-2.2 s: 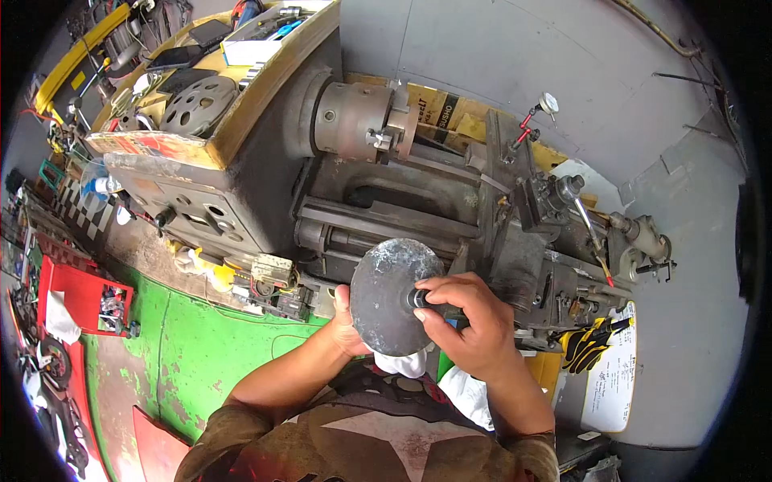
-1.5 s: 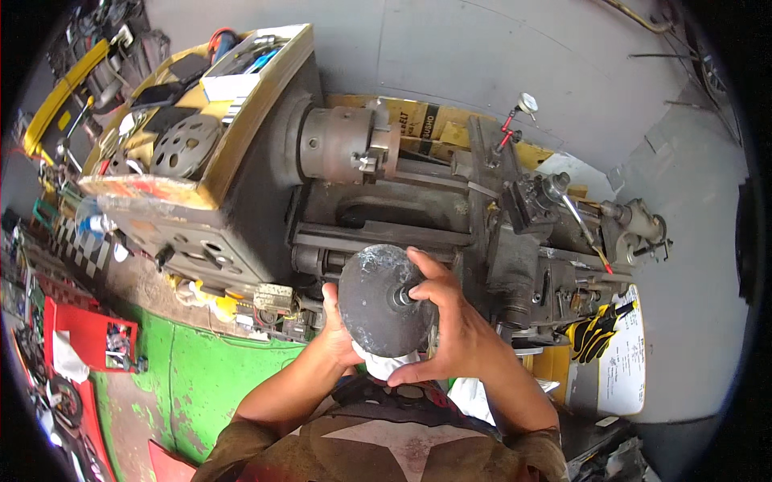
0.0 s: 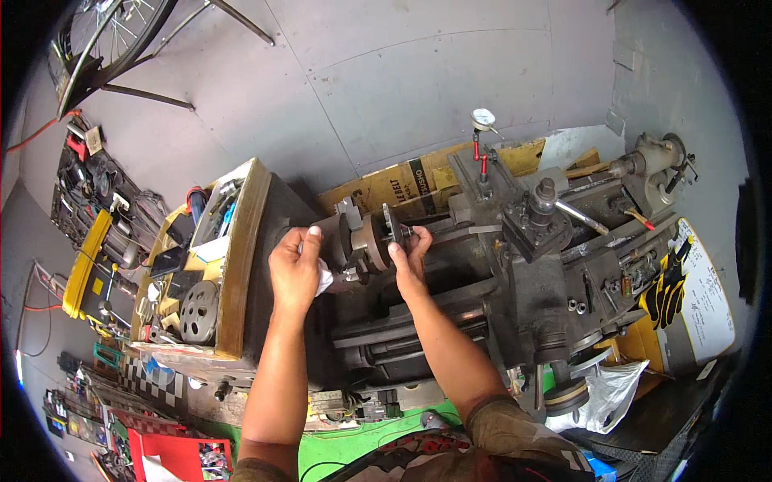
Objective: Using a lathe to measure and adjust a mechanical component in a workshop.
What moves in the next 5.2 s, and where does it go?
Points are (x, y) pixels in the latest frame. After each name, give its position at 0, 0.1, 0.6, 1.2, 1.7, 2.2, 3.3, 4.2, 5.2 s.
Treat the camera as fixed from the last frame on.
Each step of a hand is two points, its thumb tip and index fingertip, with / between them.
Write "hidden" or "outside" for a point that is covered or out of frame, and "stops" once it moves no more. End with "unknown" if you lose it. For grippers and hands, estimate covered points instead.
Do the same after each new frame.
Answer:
silver bolt: (408, 234) (404, 235) (402, 233) (403, 235) (404, 234) (404, 236) (403, 236) (392, 235) (394, 236)
white rag: (322, 277) (328, 267) (309, 242) (310, 244) (312, 244) (313, 246) (313, 246) hidden hidden
left hand: (318, 231)/(321, 244) (325, 225)/(323, 228) (376, 266)/(379, 199) (390, 268)/(380, 203) (388, 267)/(380, 206) (390, 268)/(381, 207) (390, 267)/(382, 210) (382, 267)/(379, 204) (384, 267)/(379, 203)
right hand: (391, 244)/(413, 226) (387, 247)/(413, 226) (382, 255)/(410, 225) (391, 244)/(410, 224) (412, 233)/(408, 226) (410, 227)/(409, 232) (413, 213)/(421, 241) (400, 219)/(397, 240) (402, 212)/(406, 247)

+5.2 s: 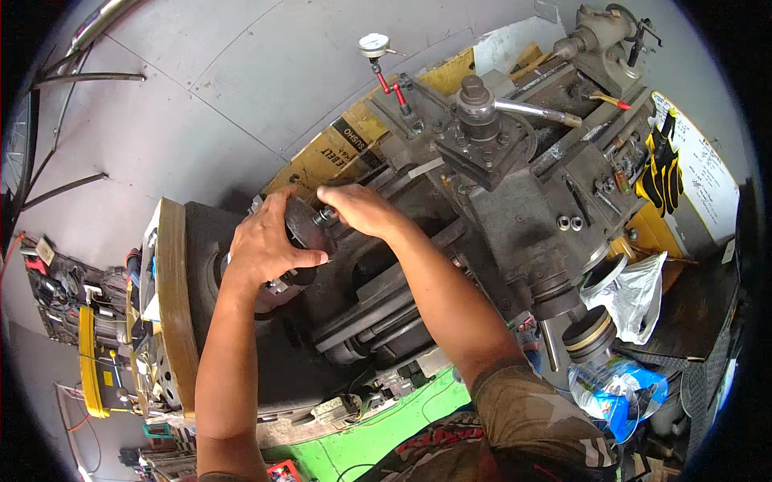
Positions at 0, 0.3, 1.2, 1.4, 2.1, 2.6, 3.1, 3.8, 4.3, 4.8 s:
right hand: (321, 186)/(345, 222) (326, 191)/(344, 213) (327, 203)/(347, 220) (319, 199)/(340, 217) (321, 197)/(344, 221) (320, 190)/(343, 220) (327, 200)/(345, 225) (321, 197)/(345, 225) (319, 195)/(345, 219) (320, 187)/(343, 222)

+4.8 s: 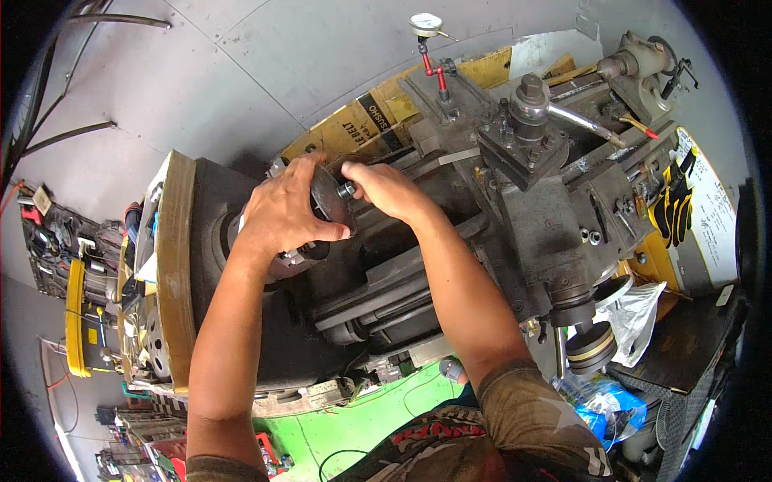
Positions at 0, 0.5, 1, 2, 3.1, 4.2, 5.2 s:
left hand: (340, 231)/(318, 158) (339, 231)/(318, 158) (336, 233)/(317, 159) (330, 236)/(315, 161) (334, 239)/(313, 158) (336, 235)/(318, 156) (325, 186)/(299, 155)
right hand: (347, 159)/(363, 198) (344, 175)/(362, 196) (345, 172)/(349, 190) (346, 196)/(339, 183) (345, 195)/(341, 182) (348, 185)/(358, 190) (169, 102)/(189, 85)

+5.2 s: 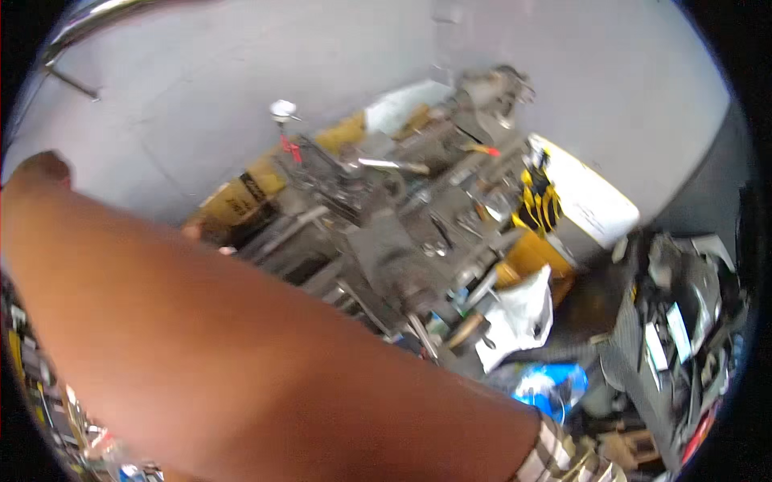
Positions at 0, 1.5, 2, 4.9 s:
white rag: hidden (191, 265) (330, 291) (166, 245)
left hand: (215, 250)/(194, 227) (183, 266)/(212, 241) (323, 294)/(320, 260) (167, 244)/(160, 237)
right hand: (108, 179)/(120, 167) (207, 277)/(211, 262) (365, 306)/(351, 284) unknown

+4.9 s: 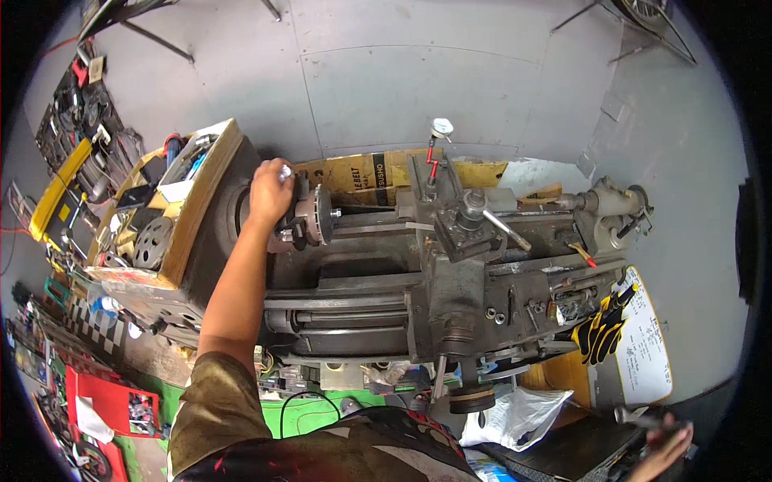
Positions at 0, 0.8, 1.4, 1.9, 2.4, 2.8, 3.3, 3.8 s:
white rag: (286, 174) (302, 174) stops
steel combination wrench: hidden (319, 210) (307, 221) (317, 215) (340, 170) (346, 168) stops
left hand: (288, 173)/(285, 164) (319, 185)/(296, 173) (321, 186)/(297, 172) (321, 187)/(296, 174) (321, 189)/(296, 176) (320, 187)/(294, 176) (319, 185)/(294, 174) (315, 181)/(294, 175)

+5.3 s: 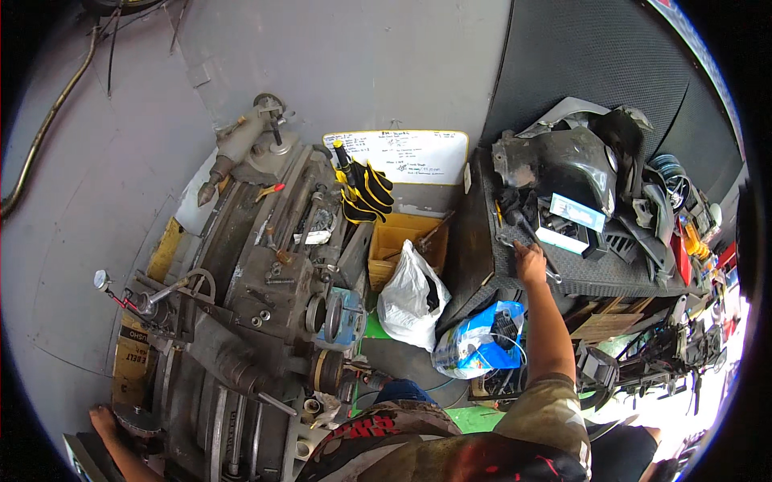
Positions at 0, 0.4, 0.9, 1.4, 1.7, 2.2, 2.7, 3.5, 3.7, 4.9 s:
white rag: hidden hidden (151, 385) (246, 362) (245, 360) (245, 375) (250, 381) (371, 315) (349, 320) (411, 309)
steel combination wrench: (533, 260) (533, 258) hidden hidden hidden hidden hidden hidden hidden (512, 272)
left hand: (100, 403)/(102, 407) (102, 409)/(101, 407) (156, 381)/(131, 368) unknown
right hand: (519, 255)/(515, 242) (526, 243)/(524, 234) (279, 305)/(261, 287) (223, 337)/(222, 339) (229, 352)/(228, 341) (243, 356)/(238, 352) (238, 366)/(238, 363) (352, 315)/(360, 311) (332, 324)/(342, 318) (417, 325)/(405, 299)

